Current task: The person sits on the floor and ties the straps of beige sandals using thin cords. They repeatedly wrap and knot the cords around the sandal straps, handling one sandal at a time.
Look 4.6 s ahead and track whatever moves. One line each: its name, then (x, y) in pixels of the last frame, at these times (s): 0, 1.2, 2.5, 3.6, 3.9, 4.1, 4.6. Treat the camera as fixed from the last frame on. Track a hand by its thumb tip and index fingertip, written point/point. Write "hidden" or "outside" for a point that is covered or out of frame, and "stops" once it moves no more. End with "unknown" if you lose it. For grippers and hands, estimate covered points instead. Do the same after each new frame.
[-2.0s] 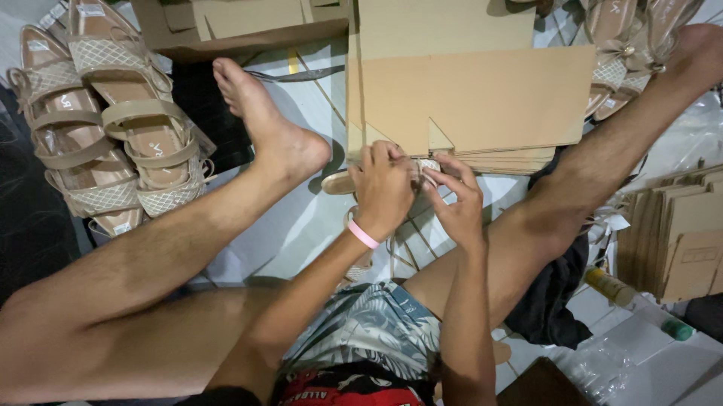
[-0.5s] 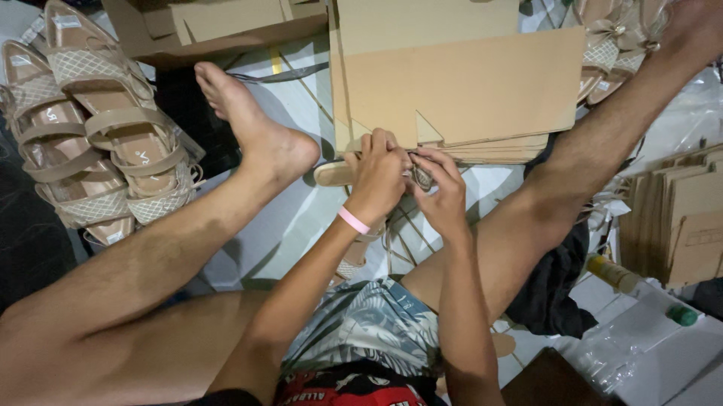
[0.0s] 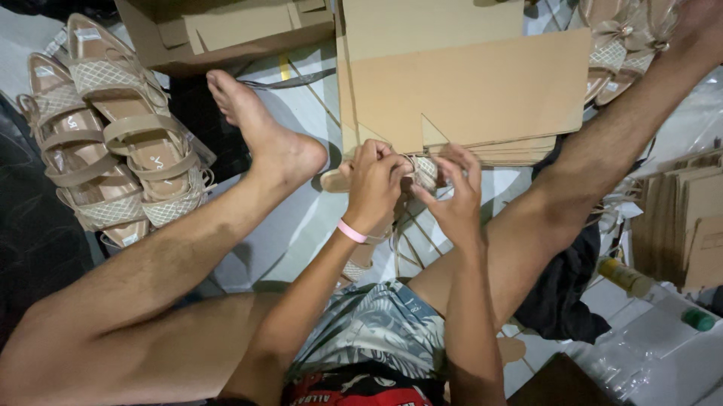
left hand: (406, 171)/(406, 170) (400, 174)/(407, 155) (399, 170)/(400, 159) (418, 159)/(407, 156) (419, 163)/(403, 157) (415, 158)/(407, 153) (405, 163)/(405, 162)
right hand: (417, 187)/(435, 158) (437, 169)/(439, 163) (422, 193)/(429, 183) (418, 183)/(423, 184) (413, 185)/(421, 181) (417, 184)/(421, 181) (417, 187)/(421, 187)

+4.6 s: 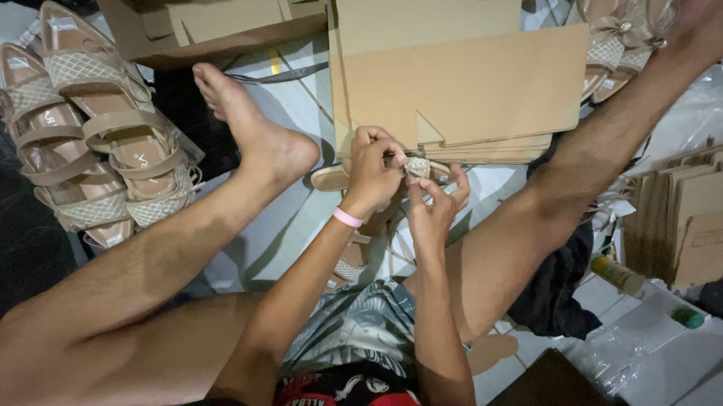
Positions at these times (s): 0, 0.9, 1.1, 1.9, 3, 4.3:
left hand: (399, 160)/(400, 160) (404, 162)/(403, 158) (401, 160)/(402, 157) (410, 158)/(406, 156) (383, 162)/(381, 150) (384, 164)/(385, 158)
right hand: (411, 184)/(415, 185) (408, 179)/(414, 181) (410, 183)/(413, 182) (403, 179)/(414, 177) (442, 184)/(448, 174) (400, 171)/(404, 159)

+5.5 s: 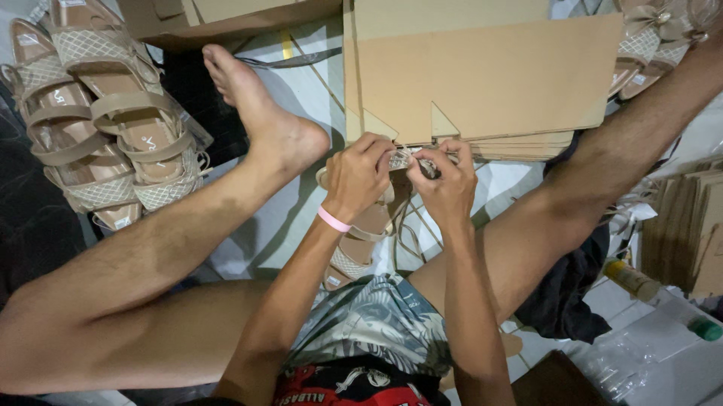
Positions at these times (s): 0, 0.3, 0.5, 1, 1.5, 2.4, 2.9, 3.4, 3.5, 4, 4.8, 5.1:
left hand: (387, 153)/(392, 151) (383, 156)/(390, 145) (395, 174)/(400, 154) (397, 199)/(410, 172) (396, 192)/(407, 171) (408, 174)/(418, 163) (412, 174)/(417, 161) (411, 172)/(416, 160) (413, 173)/(417, 163) (389, 165)/(389, 157) (413, 171)/(420, 160) (385, 156)/(381, 147)
right hand: (413, 161)/(421, 153) (420, 171)/(428, 153) (447, 172)/(446, 162) (433, 173)/(434, 162) (435, 163)/(432, 163) (436, 163)/(433, 165) (438, 157)/(437, 159) (438, 158)/(436, 161) (439, 162)/(440, 162) (448, 171)/(447, 163) (439, 162)/(437, 161) (439, 170)/(452, 157)

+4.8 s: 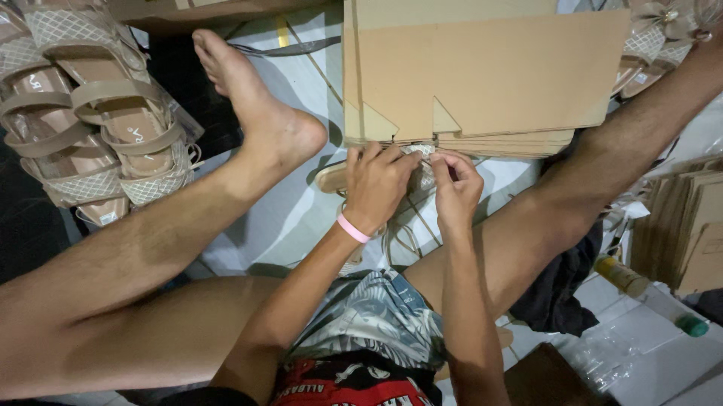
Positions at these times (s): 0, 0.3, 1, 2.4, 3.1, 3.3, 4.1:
left hand: (411, 167)/(419, 156) (383, 151)/(379, 141) (397, 156)/(398, 153) (401, 170)/(408, 160) (406, 176)/(420, 162) (396, 175)/(413, 162) (393, 163)/(389, 150)
right hand: (437, 157)/(435, 156) (438, 165)/(451, 153) (412, 164)/(418, 157) (439, 162)/(447, 156) (435, 149)/(441, 148) (440, 156)/(448, 149) (444, 177)/(449, 164)

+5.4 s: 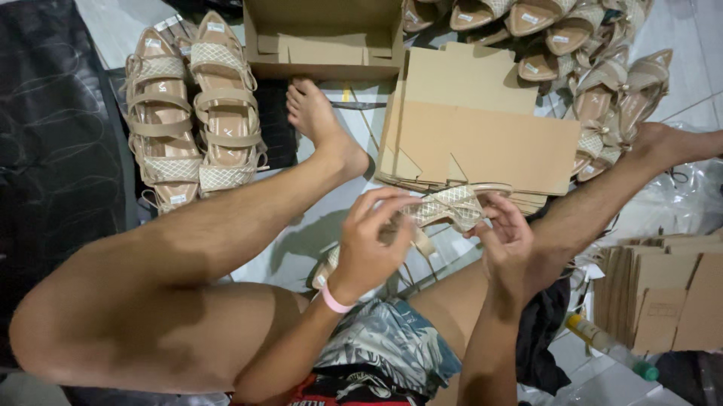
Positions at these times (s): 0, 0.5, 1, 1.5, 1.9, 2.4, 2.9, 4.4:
beige sandal with woven strap: (435, 210) (437, 207) (437, 200) (431, 154) (349, 105) (171, 122) (180, 129) (180, 129)
beige sandal with woven strap: (345, 266) (345, 266) (345, 266) (345, 266) (345, 266) (345, 266) (378, 244) (479, 133)
left hand: (410, 227)/(414, 203) (430, 216)/(439, 204) (444, 254)/(466, 228) (264, 173)/(270, 145) (343, 153)/(319, 124) (206, 161)/(200, 158) (405, 159)/(390, 141) (434, 229)/(431, 198)
right hand: (480, 224)/(490, 198) (474, 224)/(484, 197) (486, 211)/(497, 183) (483, 167)/(499, 144) (413, 111)/(419, 77) (445, 177)/(447, 158) (438, 240)/(439, 223) (428, 245)/(428, 242)

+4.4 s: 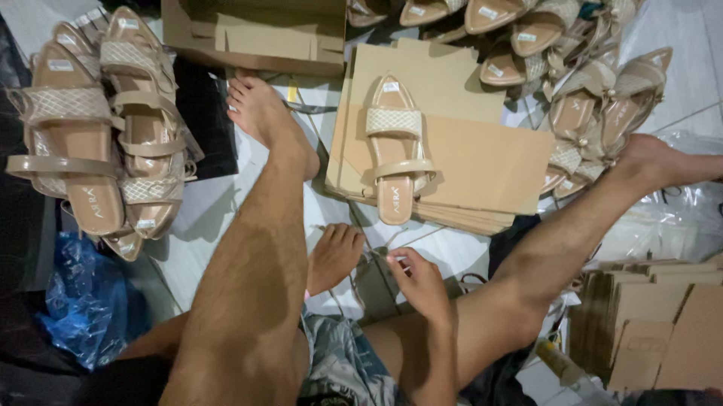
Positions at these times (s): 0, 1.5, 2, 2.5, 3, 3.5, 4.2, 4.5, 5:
beige sandal with woven strap: (394, 150) (394, 150) (394, 150) (394, 150) (394, 150) (394, 150) (383, 167) (382, 177) (381, 179)
thin beige cord: (376, 253) (445, 234) (467, 243) (457, 247) (417, 224) (412, 225) (444, 206) stops
left hand: (379, 251)/(375, 217) (406, 245)/(409, 230) (379, 254)/(385, 250) (370, 254)/(367, 248) (398, 232)/(402, 217) (405, 217)/(402, 203) (399, 174)/(398, 167) (390, 188)/(396, 183) (385, 195)/(392, 196)
right hand: (390, 260)/(392, 255) (441, 241)/(447, 235) (505, 241)/(503, 232) (539, 252)/(540, 235) (438, 232)/(421, 230) (415, 229)/(410, 224) (424, 199)/(425, 194) (415, 195)/(414, 192) (413, 197)/(410, 196)

